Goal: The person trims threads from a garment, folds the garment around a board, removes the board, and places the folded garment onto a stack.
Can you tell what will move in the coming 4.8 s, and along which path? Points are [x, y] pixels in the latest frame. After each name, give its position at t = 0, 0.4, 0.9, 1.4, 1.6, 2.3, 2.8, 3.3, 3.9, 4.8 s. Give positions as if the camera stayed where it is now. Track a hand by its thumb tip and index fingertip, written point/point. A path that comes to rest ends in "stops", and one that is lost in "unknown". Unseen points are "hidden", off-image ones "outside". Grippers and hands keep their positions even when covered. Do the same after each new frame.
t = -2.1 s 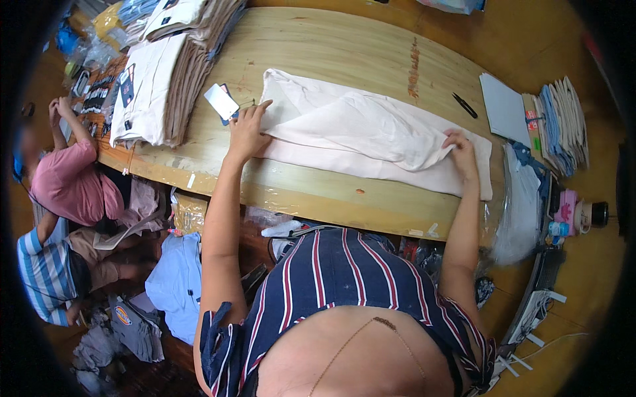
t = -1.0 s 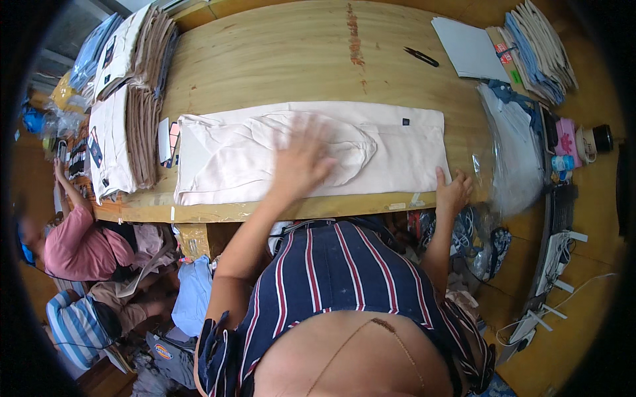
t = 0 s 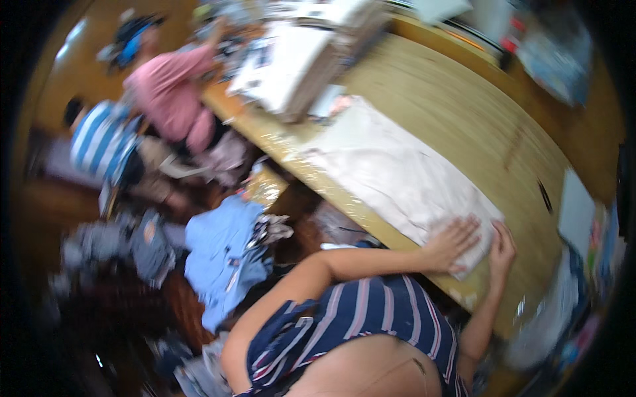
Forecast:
cream shirt with hang tags: [405, 181] [397, 177] [398, 178] [401, 178] [423, 205] [411, 209] [412, 204] [412, 205] [413, 199] [408, 199]
white folding board: [343, 131] [343, 131] [343, 131] [343, 131] [364, 153] hidden hidden hidden hidden hidden
left hand: [460, 268]/[478, 235] [460, 255]/[466, 223] [454, 272]/[468, 242] [461, 252]/[474, 234] [455, 245]/[463, 232] [377, 190]/[363, 181] [365, 175]/[364, 180] [369, 168]/[358, 169] [428, 226]/[428, 187] [360, 170]/[358, 163]
right hand: [497, 233]/[494, 223] [471, 202]/[471, 185] [467, 202]/[469, 184] [496, 233]/[490, 219] [513, 217]/[511, 209] [419, 154]/[425, 150] [421, 145]/[426, 143] [420, 139]/[427, 136] [452, 204]/[457, 207] [425, 141]/[423, 134]

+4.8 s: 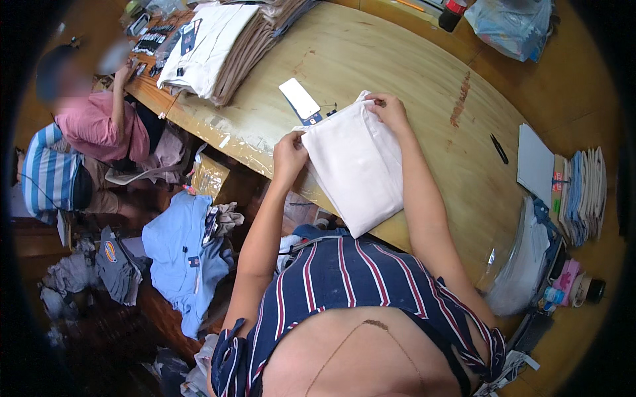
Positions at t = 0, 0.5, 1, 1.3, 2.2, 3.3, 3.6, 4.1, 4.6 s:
cream shirt with hang tags: [358, 167] [355, 164] [359, 161] [358, 163] [352, 161] [359, 120] [360, 151] stops
left hand: [304, 142]/[301, 135] [293, 131]/[286, 137] [307, 135]/[290, 134] [309, 133]/[291, 131] [303, 131]/[281, 128] [306, 143]/[312, 136] [314, 216]/[329, 206] [320, 214]/[330, 204] [300, 192]/[289, 184]
right hand: [371, 106]/[368, 99] [368, 104]/[376, 97] [370, 101]/[380, 90] [368, 114]/[376, 117] [364, 113]/[377, 100] [405, 153]/[402, 148] [409, 200]/[401, 194] [394, 168]/[381, 163] [404, 168]/[407, 163]

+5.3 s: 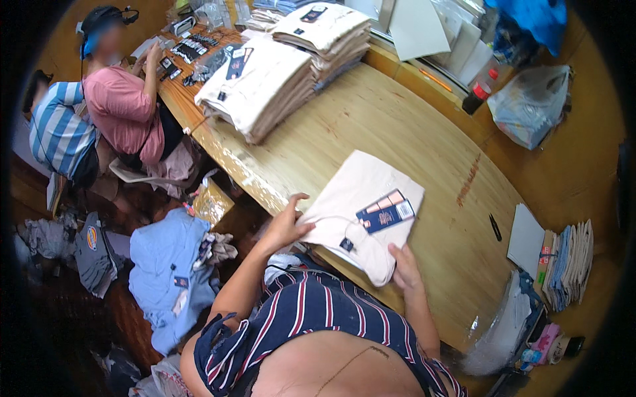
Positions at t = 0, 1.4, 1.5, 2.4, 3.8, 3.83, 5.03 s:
cream shirt with hang tags: [364, 213] [265, 64] [253, 52] [256, 80] [265, 77] stops
black thread snips: [495, 227] [495, 227] [495, 227] [495, 227] [533, 247] [537, 259] hidden
left hand: [315, 227]/[305, 204] [211, 98]/[211, 86] [199, 78]/[200, 69] [284, 60]/[283, 45] [352, 277]/[365, 267] [353, 274]/[365, 265] [343, 393]/outside
right hand: [387, 246]/[385, 234] [293, 117]/[310, 105] [268, 94]/[282, 81] [321, 159]/[341, 149] [524, 255]/[531, 256] [534, 265]/[541, 266] outside

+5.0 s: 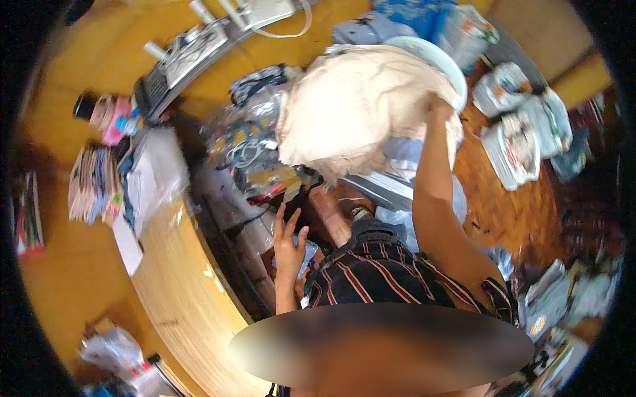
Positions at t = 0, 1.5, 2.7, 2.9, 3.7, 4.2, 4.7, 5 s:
black thread snips: hidden [122, 237] [122, 237] [122, 237] [116, 217] [229, 367] stops
cream buttoned shirt with hang tags: [373, 99] outside [220, 321] [214, 308] [222, 334] [226, 342] [230, 349] [229, 350]
right hand: [434, 95]/[434, 101] [101, 205]/[97, 196] [174, 286]/[174, 289] [141, 215]/[139, 217] [118, 212]/[119, 209] [236, 357]/[233, 358] [240, 360]/[238, 360] [235, 358]/[233, 358]

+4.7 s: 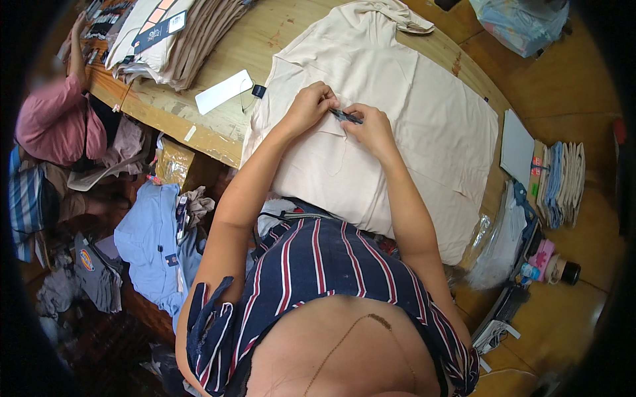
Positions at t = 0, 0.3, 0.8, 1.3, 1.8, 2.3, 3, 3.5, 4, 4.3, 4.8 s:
black thread snips: [346, 116] [355, 119] [360, 126] [393, 125] [360, 128] [386, 119] [378, 133] [371, 134] [365, 130] [367, 129] [404, 116]
cream buttoned shirt with hang tags: [370, 139] [370, 137] [375, 137] [376, 138] [377, 138] [376, 137] [377, 139] [378, 149] stops
left hand: [336, 103]/[331, 101] [337, 102]/[332, 102] [341, 102]/[335, 102] [342, 115]/[344, 111] [338, 112]/[339, 109] [344, 116]/[344, 113] [350, 124]/[348, 121] [348, 118]/[345, 116] [343, 109]/[341, 110] [342, 106]/[342, 109] [179, 198]/[176, 187]
right hand: [345, 126]/[347, 115] [355, 127]/[356, 117] [356, 132]/[359, 121] [383, 129]/[387, 118] [354, 133]/[358, 123] [377, 124]/[382, 116] [368, 138]/[373, 132] [365, 138]/[369, 127] [360, 136]/[363, 129] [361, 133]/[364, 126] [389, 119]/[394, 112]

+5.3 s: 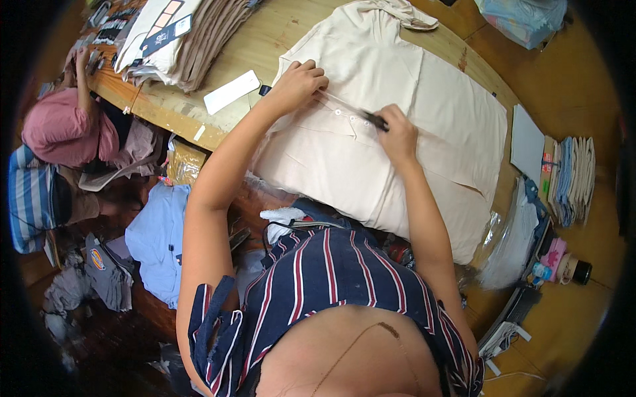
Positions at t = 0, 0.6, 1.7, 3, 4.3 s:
black thread snips: [374, 120] [350, 161] [317, 93] [524, 185] hidden
left hand: [315, 94]/[321, 89] [311, 98]/[307, 92] [287, 77]/[290, 84] [255, 148]/[248, 135] [319, 174]/[316, 169]
right hand: [376, 124]/[376, 118] [363, 158]/[358, 149] [314, 102]/[321, 92] [518, 183]/[524, 178] [340, 144]/[336, 137]

